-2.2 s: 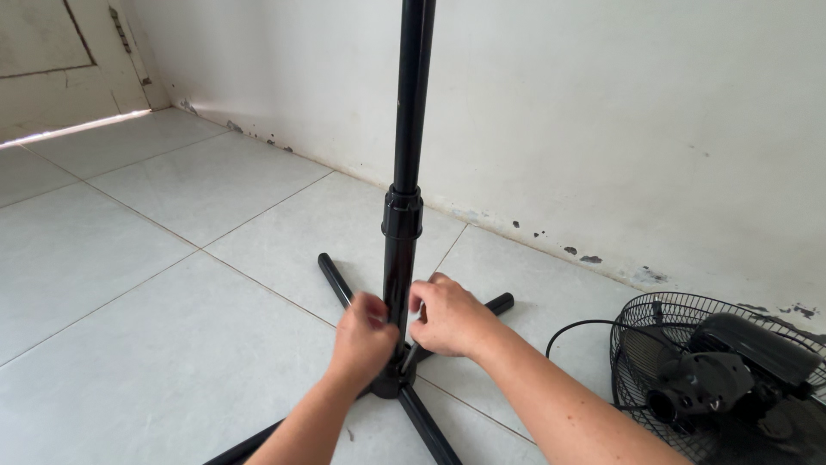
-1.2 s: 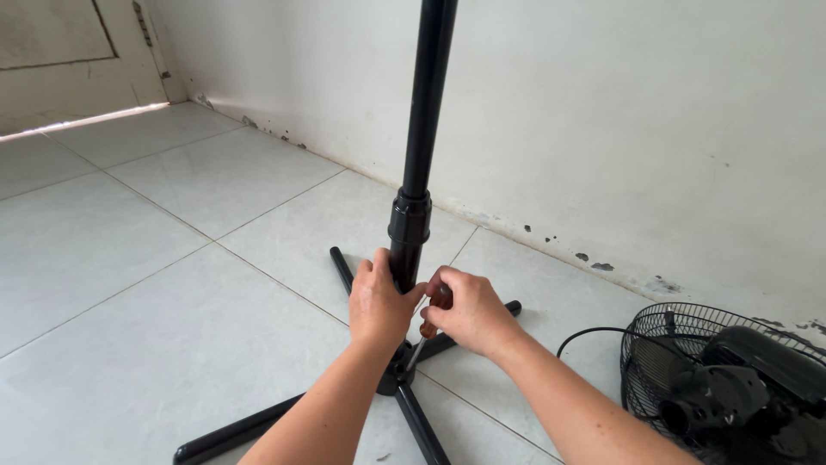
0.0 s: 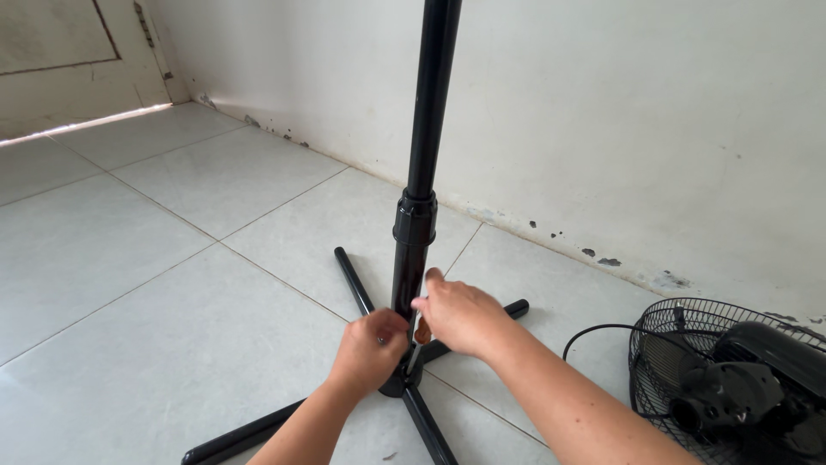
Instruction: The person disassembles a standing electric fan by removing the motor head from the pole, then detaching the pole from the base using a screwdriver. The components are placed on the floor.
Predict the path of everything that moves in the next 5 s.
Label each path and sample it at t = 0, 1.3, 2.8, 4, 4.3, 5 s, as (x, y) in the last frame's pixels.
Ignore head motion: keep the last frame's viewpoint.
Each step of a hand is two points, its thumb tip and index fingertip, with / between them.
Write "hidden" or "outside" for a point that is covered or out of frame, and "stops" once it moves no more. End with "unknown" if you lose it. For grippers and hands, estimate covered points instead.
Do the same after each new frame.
left hand: (401, 330)/(403, 322) (421, 343)/(412, 327) (430, 337)/(407, 322) (433, 332)/(425, 315) (437, 337)/(418, 323) (437, 333)/(421, 322)
right hand: (416, 302)/(439, 295) (398, 320)/(429, 309) (411, 309)/(426, 295) (425, 308)/(426, 299) (410, 303)/(428, 287) (413, 309)/(425, 298)

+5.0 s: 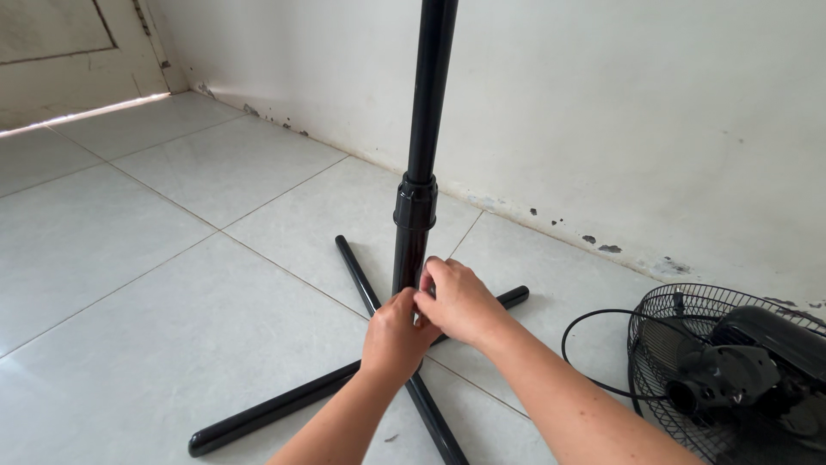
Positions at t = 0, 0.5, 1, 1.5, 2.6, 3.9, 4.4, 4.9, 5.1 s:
screwdriver with amber handle: (419, 319) (419, 324) (418, 324) (419, 325) (418, 319) (439, 303) (446, 290) (467, 292) (463, 300)
small metal screw: hidden hidden hidden hidden hidden (407, 353) (396, 342) (376, 352) hidden
left hand: (439, 321)/(423, 311) (430, 331)/(419, 310) (437, 328)/(423, 310) (436, 329)/(424, 315) (436, 327)/(425, 309) (389, 331)/(393, 326) (391, 337)/(396, 343) (371, 336)/(391, 334) (395, 313)/(387, 291)
right hand: (414, 297)/(427, 286) (421, 311)/(420, 301) (424, 313)/(423, 299) (425, 310)/(419, 300) (424, 308)/(420, 302) (450, 272)/(449, 267) (470, 253)/(463, 250) (486, 251)/(483, 244) (480, 259)/(476, 253)

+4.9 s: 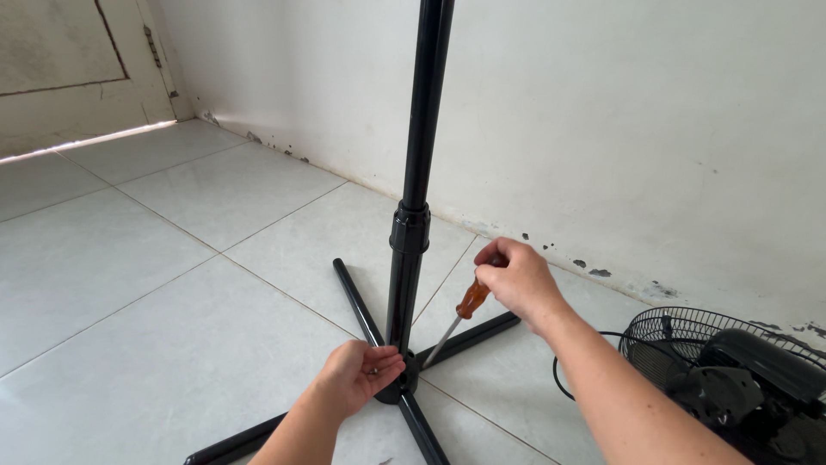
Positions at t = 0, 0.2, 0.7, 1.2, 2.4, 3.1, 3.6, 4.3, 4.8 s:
screwdriver with amber handle: (465, 311) (460, 318) (441, 328) (441, 334) (439, 334) (434, 338) (430, 331) (430, 326) (443, 325)
black fan stand with pole and cross base: (410, 231) (410, 231) (411, 231) (430, 231) (441, 225) stops
left hand: (372, 354)/(391, 352) (395, 332)/(388, 309) (417, 315)/(391, 301) (440, 304)/(407, 306) (434, 353)/(428, 343) (437, 355)/(434, 342) (441, 336)/(434, 330) (440, 330)/(428, 324) (459, 337)/(449, 327)
right hand: (483, 271)/(480, 264) (477, 279)/(473, 273) (454, 290)/(451, 285) (444, 308)/(446, 299) (432, 307)/(457, 309) (425, 316)/(454, 314) (433, 317)/(445, 306) (421, 314)/(446, 313) (449, 320)/(459, 317)

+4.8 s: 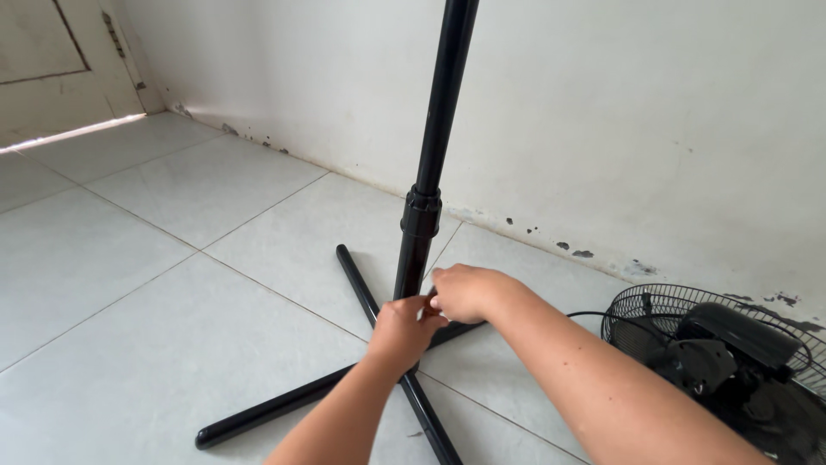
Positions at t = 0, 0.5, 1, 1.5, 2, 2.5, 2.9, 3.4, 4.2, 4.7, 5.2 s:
left hand: (444, 322)/(434, 313) (447, 321)/(436, 310) (441, 320)/(426, 317) (438, 321)/(429, 313) (437, 324)/(423, 322) (433, 318)/(414, 311) (440, 323)/(421, 316) (443, 321)/(427, 313) (443, 320)/(429, 310) (441, 325)/(426, 315) (431, 318)/(420, 310)
right hand: (433, 305)/(443, 303) (443, 318)/(432, 296) (432, 313)/(433, 293) (427, 316)/(421, 308) (436, 322)/(426, 319) (433, 309)/(429, 306) (404, 292)/(434, 298) (414, 295)/(444, 303) (417, 306)/(439, 297) (420, 313)/(410, 303) (425, 316)/(422, 295)

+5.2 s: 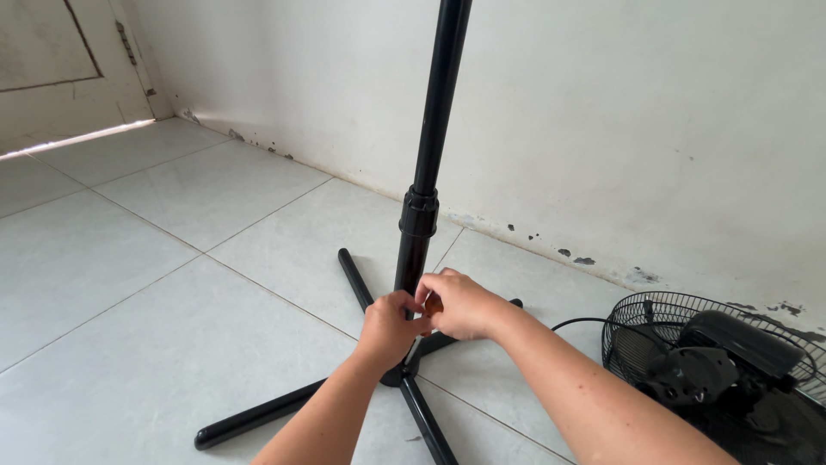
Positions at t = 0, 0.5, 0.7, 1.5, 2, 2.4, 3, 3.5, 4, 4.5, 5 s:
screwdriver with amber handle: (426, 323) (420, 317) (422, 321) (434, 302) (461, 256) (479, 264) (438, 315) (427, 320) (425, 325) (414, 322) (421, 317)
small metal screw: hidden hidden hidden (402, 351) (407, 315) hidden hidden hidden hidden hidden hidden
left hand: (432, 325)/(422, 316) (443, 328)/(416, 313) (431, 331)/(415, 318) (408, 358)/(404, 360) (417, 316)/(409, 322) (380, 344)/(379, 329) (395, 352)/(395, 354) (398, 352)/(398, 354) (404, 348)/(405, 351) (431, 326)/(418, 326) (436, 328)/(424, 311)
right hand: (427, 322)/(424, 301) (413, 304)/(435, 309) (425, 311)/(427, 306) (446, 268)/(447, 266) (489, 218)/(503, 202) (501, 228)/(518, 210) (448, 287)/(459, 260) (433, 297)/(439, 273) (431, 303)/(436, 277) (411, 295)/(412, 291) (422, 304)/(420, 300)

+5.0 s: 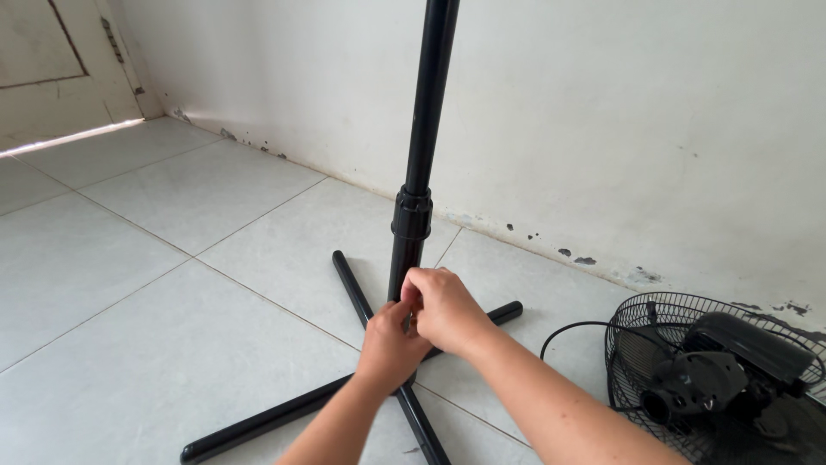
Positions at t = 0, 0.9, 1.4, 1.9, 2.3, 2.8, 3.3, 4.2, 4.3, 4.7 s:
screwdriver with amber handle: (413, 320) (417, 316) (413, 316) (416, 324) (413, 320) (418, 320) (432, 288) (467, 247) (465, 247) (498, 236)
small metal screw: hidden hidden hidden hidden hidden hidden (384, 351) (390, 302) (390, 302) hidden
left hand: (429, 331)/(416, 313) (435, 327)/(410, 312) (436, 332)/(421, 322) (432, 342)/(419, 329) (432, 341)/(414, 333) (428, 340)/(416, 331) (355, 332)/(374, 347) (385, 298)/(398, 306) (387, 297)/(398, 306) (373, 296)/(376, 306)
right hand: (414, 307)/(412, 303) (412, 301)/(436, 294) (410, 303)/(423, 303) (415, 321)/(422, 312) (411, 312)/(422, 308) (424, 308)/(422, 296) (444, 251)/(452, 249) (504, 208)/(508, 211) (504, 208)/(507, 210) (536, 193)/(539, 195)

